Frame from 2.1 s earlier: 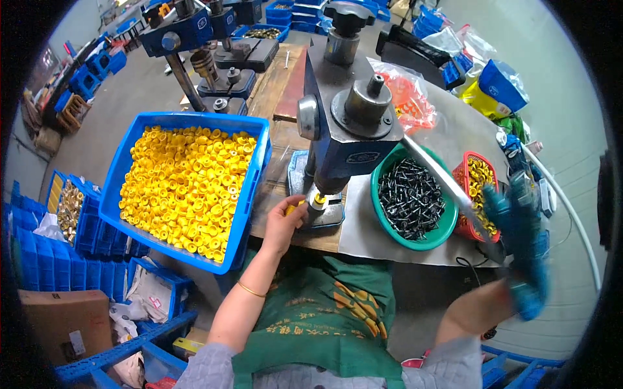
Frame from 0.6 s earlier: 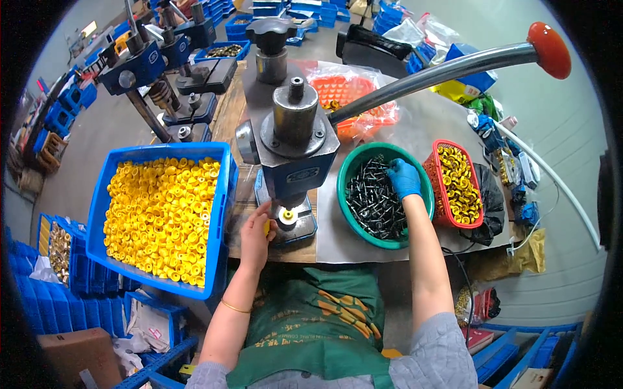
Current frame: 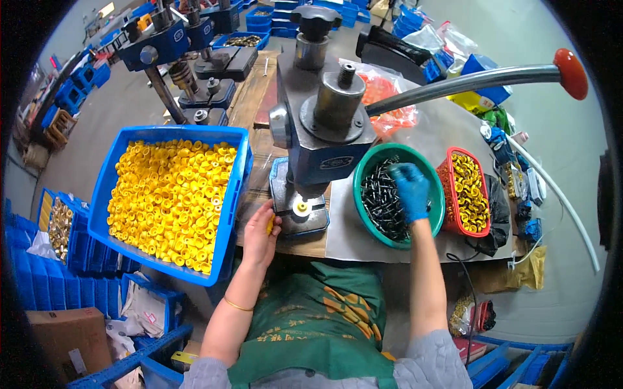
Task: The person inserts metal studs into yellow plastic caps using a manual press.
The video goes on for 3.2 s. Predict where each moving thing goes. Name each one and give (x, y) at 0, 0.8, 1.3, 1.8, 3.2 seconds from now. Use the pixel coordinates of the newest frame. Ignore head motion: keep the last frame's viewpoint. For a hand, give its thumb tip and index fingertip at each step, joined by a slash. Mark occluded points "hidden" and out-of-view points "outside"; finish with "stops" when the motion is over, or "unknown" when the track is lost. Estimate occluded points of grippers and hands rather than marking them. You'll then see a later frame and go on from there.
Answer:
steel press lever with red knob: (479, 81) (479, 81) (469, 160) (488, 126) (481, 84)
dark metal stud: (391, 170) (305, 203) stops
left hand: (269, 210)/(273, 202) (276, 216)/(276, 205) (293, 213)/(292, 205) (287, 210)/(288, 203) (272, 209)/(275, 199)
right hand: (393, 170)/(393, 168) (306, 209)/(311, 206) (537, 224)/(537, 186) (536, 193)/(533, 151) (306, 211)/(307, 196)

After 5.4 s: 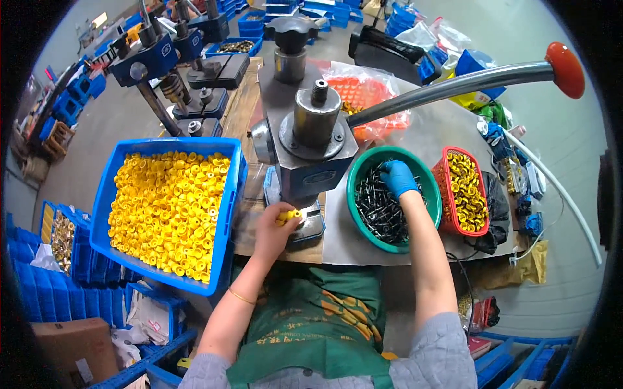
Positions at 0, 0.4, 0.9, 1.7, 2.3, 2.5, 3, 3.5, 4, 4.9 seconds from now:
steel press lever with red knob: (469, 84) (469, 84) (469, 84) (443, 183) (473, 83) (473, 83) (473, 83) (481, 87) (434, 189) (448, 97)
handful of yellow plastic caps: (281, 219) (271, 231) (271, 237) (276, 231) (273, 233) (272, 233) (269, 234) (278, 234) (278, 231) hidden
yellow plastic cap: (294, 214) (297, 214) hidden hidden hidden (317, 209) (300, 210) (300, 211) (300, 211) hidden
left hand: (298, 219)/(292, 211) (270, 214)/(273, 211) (273, 219)/(275, 215) (282, 213)/(283, 208) (293, 218)/(291, 209) (295, 218)/(294, 208) (268, 218)/(273, 209) (272, 221)/(276, 210) (280, 221)/(283, 209) (270, 235)/(274, 228)
right hand: (384, 172)/(384, 170) (313, 206)/(315, 201) (311, 211)/(314, 203) (448, 236)/(456, 196) (309, 211)/(313, 199) (310, 216)/(321, 205) (298, 218)/(299, 203) (512, 144)/(508, 122) (495, 281)/(502, 191) (333, 155)/(334, 145)

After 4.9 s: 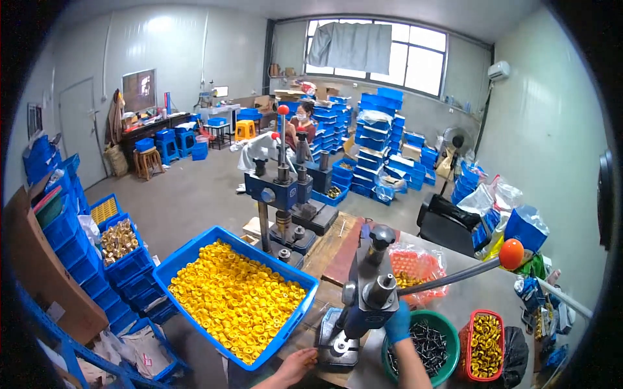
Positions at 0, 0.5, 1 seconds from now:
right hand: (383, 309)/(385, 302) (398, 339)/(409, 325) (389, 352)/(394, 346)

